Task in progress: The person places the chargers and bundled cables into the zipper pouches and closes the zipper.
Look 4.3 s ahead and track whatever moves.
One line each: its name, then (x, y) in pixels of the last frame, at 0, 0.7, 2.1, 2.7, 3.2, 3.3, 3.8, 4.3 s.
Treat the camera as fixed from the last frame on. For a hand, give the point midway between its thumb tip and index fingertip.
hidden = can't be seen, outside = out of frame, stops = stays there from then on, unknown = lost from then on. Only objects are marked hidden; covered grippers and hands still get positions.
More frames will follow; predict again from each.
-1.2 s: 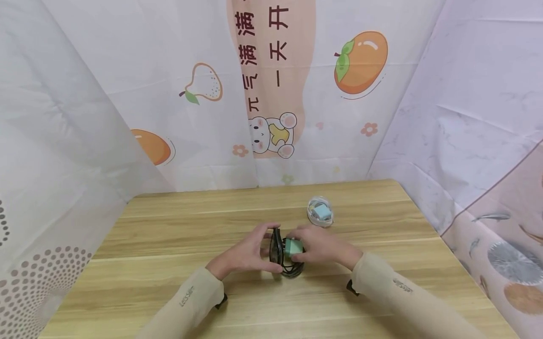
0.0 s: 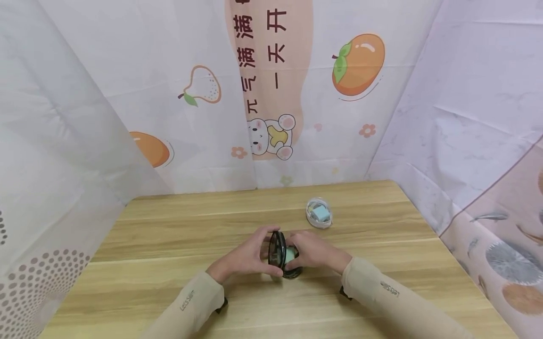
right hand: (283, 263) (291, 241) (293, 248) stops

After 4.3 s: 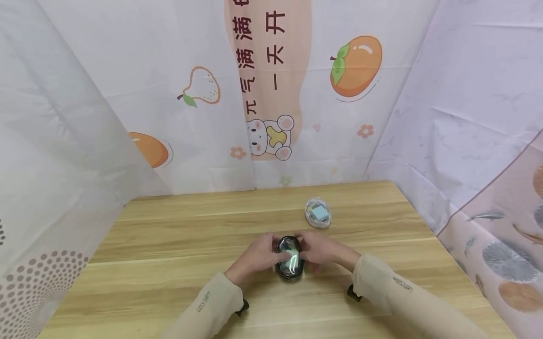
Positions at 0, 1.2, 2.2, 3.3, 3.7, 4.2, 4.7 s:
black zipper pouch with clear lid: (289, 257) (282, 243) (279, 239) (276, 231) (276, 233) stops
mint green charger: (291, 258) (285, 246) (282, 246) hidden hidden hidden hidden
left hand: (286, 252) (289, 242) (285, 236) (271, 234) (267, 237) stops
right hand: (294, 251) (293, 237) (289, 233) (279, 239) (282, 245) (289, 246) (288, 245)

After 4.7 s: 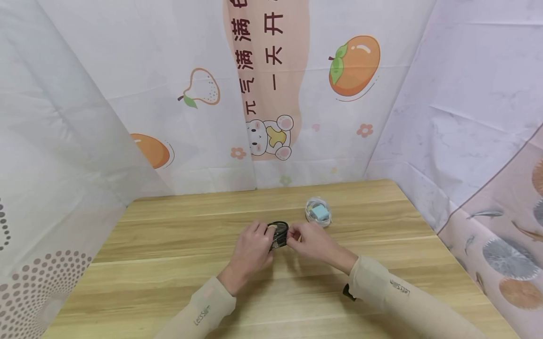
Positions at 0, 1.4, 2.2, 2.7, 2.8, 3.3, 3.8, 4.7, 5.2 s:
left hand: (267, 239) (270, 242) (277, 246) (276, 242) (275, 241) (275, 232) (280, 244) (279, 241) (278, 251)

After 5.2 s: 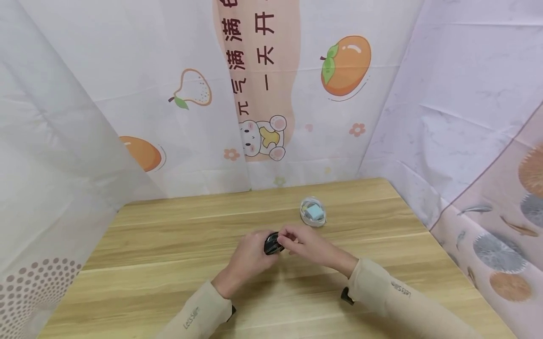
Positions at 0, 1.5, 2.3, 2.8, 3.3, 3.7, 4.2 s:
mint green charger: hidden hidden hidden (265, 236) (267, 245) (269, 249) (270, 249)
left hand: (273, 253) (276, 242) (273, 239) (269, 233) (267, 239) (272, 248) (272, 254)
right hand: (276, 244) (282, 238) (283, 237) (279, 242) (281, 251) (284, 256) (284, 254)

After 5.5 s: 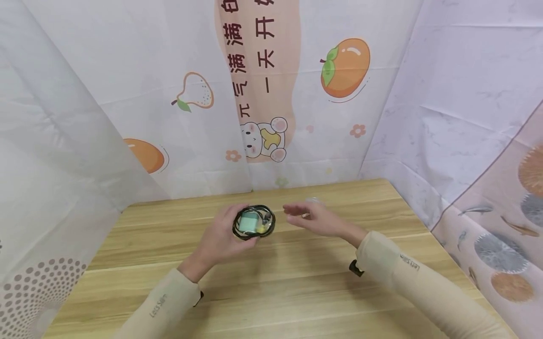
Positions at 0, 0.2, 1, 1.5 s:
black zipper pouch with clear lid: (254, 222) (244, 218) (209, 231) (208, 233)
mint green charger: (248, 223) (238, 218) (204, 234) (203, 236)
left hand: (250, 224) (240, 220) (207, 232) (205, 239)
right hand: (283, 215) (290, 209) (311, 218) (312, 221)

